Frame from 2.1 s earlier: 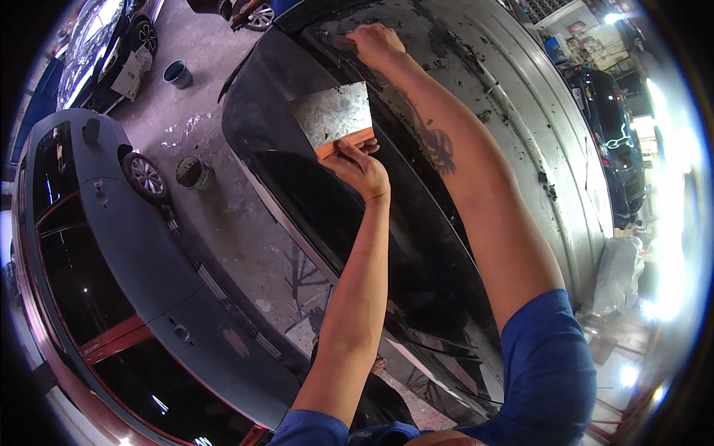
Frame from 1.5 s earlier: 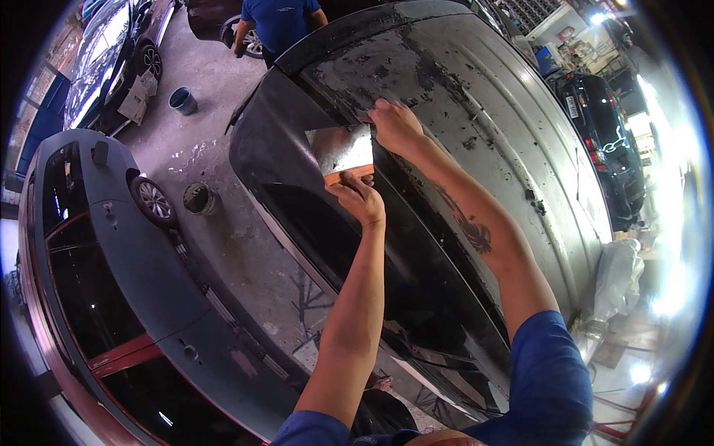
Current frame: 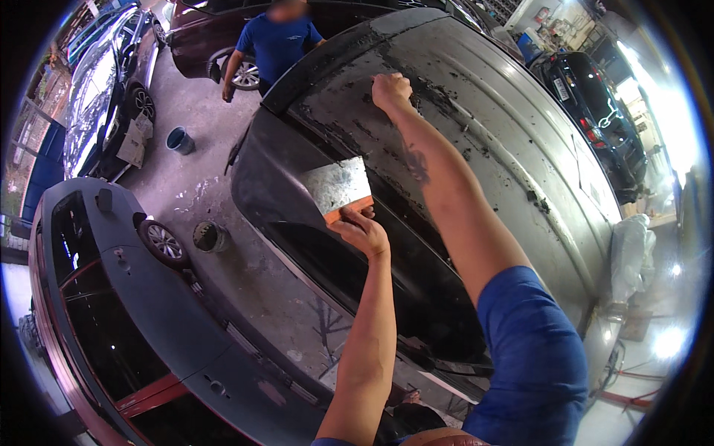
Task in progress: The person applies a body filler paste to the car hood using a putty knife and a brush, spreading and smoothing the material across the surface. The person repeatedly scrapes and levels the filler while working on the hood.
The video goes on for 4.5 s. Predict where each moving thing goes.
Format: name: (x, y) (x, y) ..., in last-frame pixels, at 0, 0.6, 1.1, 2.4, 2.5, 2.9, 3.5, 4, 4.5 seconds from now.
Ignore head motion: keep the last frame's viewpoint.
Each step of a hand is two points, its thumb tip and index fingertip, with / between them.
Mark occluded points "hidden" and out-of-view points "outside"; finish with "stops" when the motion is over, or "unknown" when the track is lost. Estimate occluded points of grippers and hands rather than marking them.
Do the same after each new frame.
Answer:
metal scraper with orange handle: (339, 190) (335, 188) (333, 185) (331, 184) stops
metal scraper with orange handle: (385, 80) (409, 133) (466, 182) (502, 163) (492, 177) (562, 215) (568, 239) (532, 220) (490, 206)
left hand: (346, 205)/(339, 207) (340, 202)/(327, 202) (338, 200)/(327, 200) (333, 202)/(326, 202) (335, 200)/(328, 200) (334, 198)/(326, 200) stops
right hand: (377, 85)/(380, 84) (413, 145)/(410, 138) (463, 189)/(464, 185) (511, 167)/(508, 160) (501, 189)/(495, 178) (565, 222)/(563, 217) (570, 245)/(568, 242) (535, 232)/(534, 221) (503, 222)/(495, 212)

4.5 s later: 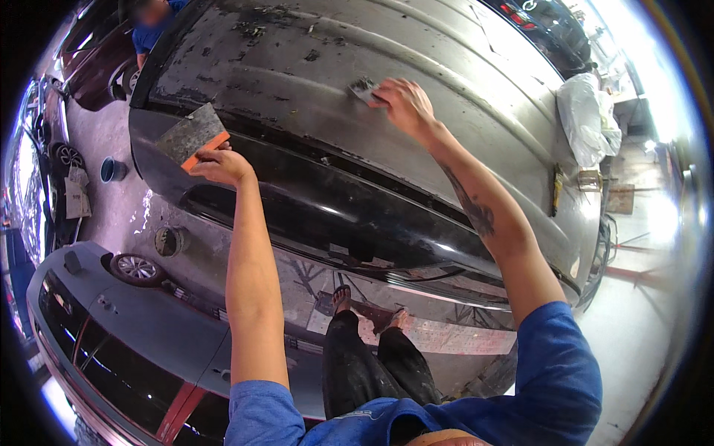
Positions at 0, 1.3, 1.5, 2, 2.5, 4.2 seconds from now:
metal scraper with orange handle: (193, 136) (194, 136) (195, 135) (196, 136) (197, 135) (519, 204)
metal scraper with orange handle: (367, 91) (291, 133) (284, 116) (295, 97) (317, 50) (522, 240)
left hand: (199, 147)/(199, 154) (201, 147)/(205, 152) (204, 147)/(205, 152) (204, 147)/(205, 151) (206, 148)/(206, 152) (497, 209)/(506, 212)
right hand: (389, 103)/(376, 95) (274, 145)/(282, 134) (256, 128)/(274, 119) (272, 109)/(286, 100) (328, 65)/(327, 62) (529, 221)/(514, 222)

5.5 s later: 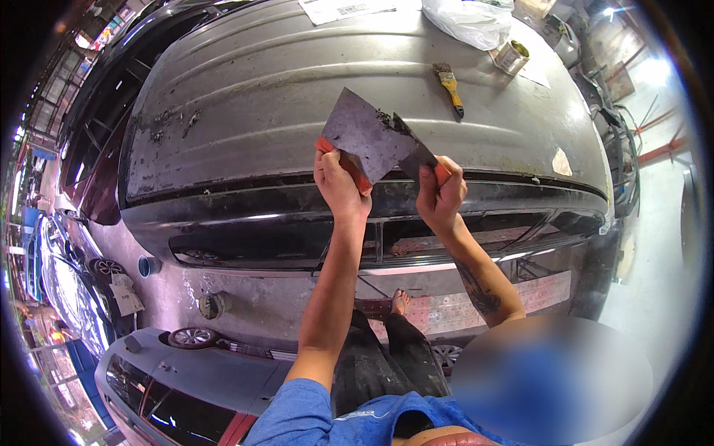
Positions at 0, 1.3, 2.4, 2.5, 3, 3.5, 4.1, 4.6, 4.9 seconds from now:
metal scraper with orange handle: (363, 139) outside outside (372, 33) (294, 265) (212, 211) (180, 174) (193, 175) (195, 175)
metal scraper with orange handle: (418, 156) (472, 167) (469, 162) (471, 161) (480, 157) (446, 112) (242, 63) (207, 64) (165, 100)
left hand: (332, 147)/(338, 143) outside outside (363, 42)/(359, 39) (285, 281)/(289, 277) (216, 220)/(214, 219) (170, 181)/(171, 183) (184, 183)/(181, 187) (186, 184)/(184, 187)
right hand: (425, 164)/(436, 157) (486, 169)/(486, 176) (487, 162)/(487, 171) (490, 162)/(489, 169) (500, 154)/(500, 160) (459, 111)/(458, 115) (240, 59)/(239, 51) (207, 65)/(211, 61) (167, 99)/(172, 96)

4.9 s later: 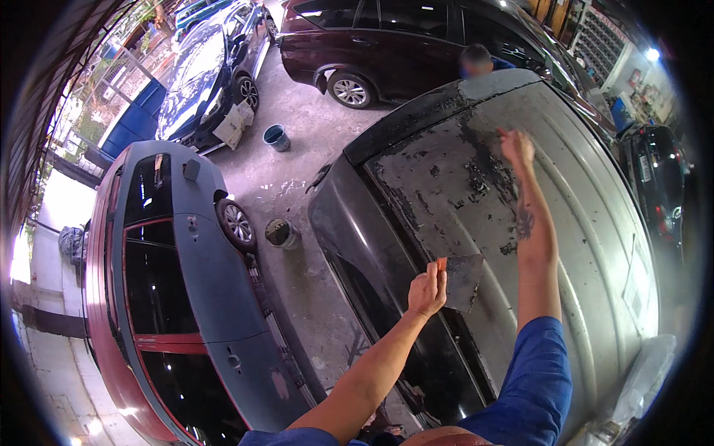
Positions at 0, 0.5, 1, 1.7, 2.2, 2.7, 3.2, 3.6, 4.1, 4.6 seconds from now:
metal scraper with orange handle: (502, 134) (506, 192) (477, 123) (517, 129) (431, 123) (470, 204) (398, 156) (444, 233) (498, 163) (525, 275)
right hand: (505, 139)/(510, 141) (508, 196)/(506, 191) (480, 122)/(483, 123) (521, 136)/(519, 130) (440, 126)/(438, 124) (480, 204)/(470, 198) (410, 159)/(406, 156) (452, 238)/(442, 233) (503, 164)/(495, 159) (542, 275)/(531, 261)

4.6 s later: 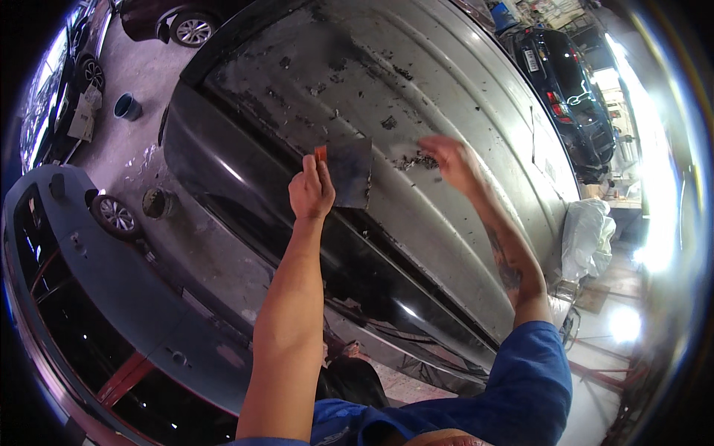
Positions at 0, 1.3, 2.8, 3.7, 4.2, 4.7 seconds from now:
metal scraper with orange handle: (419, 149) (403, 151) (393, 79) (400, 73) (395, 76) (442, 56)
right hand: (438, 146)/(422, 133) (434, 140)/(422, 130) (408, 86)/(407, 83) (410, 84)/(408, 80) (406, 85)/(408, 83) (447, 58)/(448, 56)

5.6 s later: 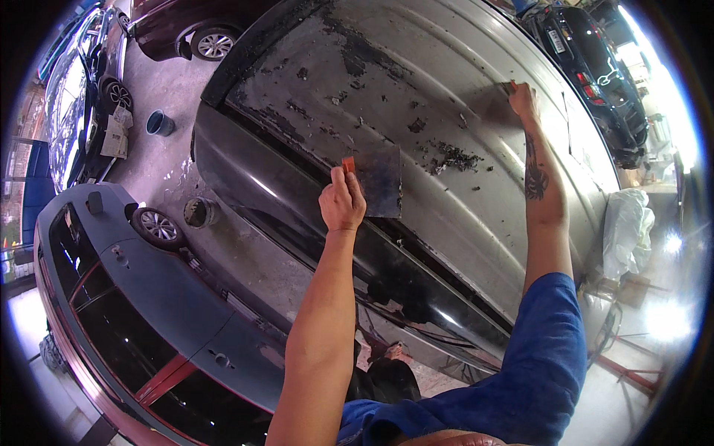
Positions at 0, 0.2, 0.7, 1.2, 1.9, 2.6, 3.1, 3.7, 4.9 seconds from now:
metal scraper with orange handle: (376, 182) (375, 181) (374, 180) (369, 175) (382, 195) (438, 222) (451, 216) (518, 241) (641, 230)
metal scraper with orange handle: (507, 88) (447, 102) (407, 109) (456, 138) (481, 156) (509, 214) (486, 205) (544, 296) (546, 334)
left hand: (350, 173)/(345, 176) (350, 172)/(345, 173) (347, 168)/(343, 171) (345, 164)/(341, 164) (362, 188)/(351, 190) (426, 208)/(416, 206) (438, 204)/(430, 200) (503, 229)/(500, 229) (637, 230)/(643, 225)
right hand: (509, 91)/(510, 86) (465, 104)/(461, 97) (428, 115)/(422, 112) (476, 142)/(468, 137) (496, 169)/(493, 162) (512, 206)/(522, 199) (485, 194)/(497, 181) (543, 303)/(548, 299) (547, 338)/(546, 341)

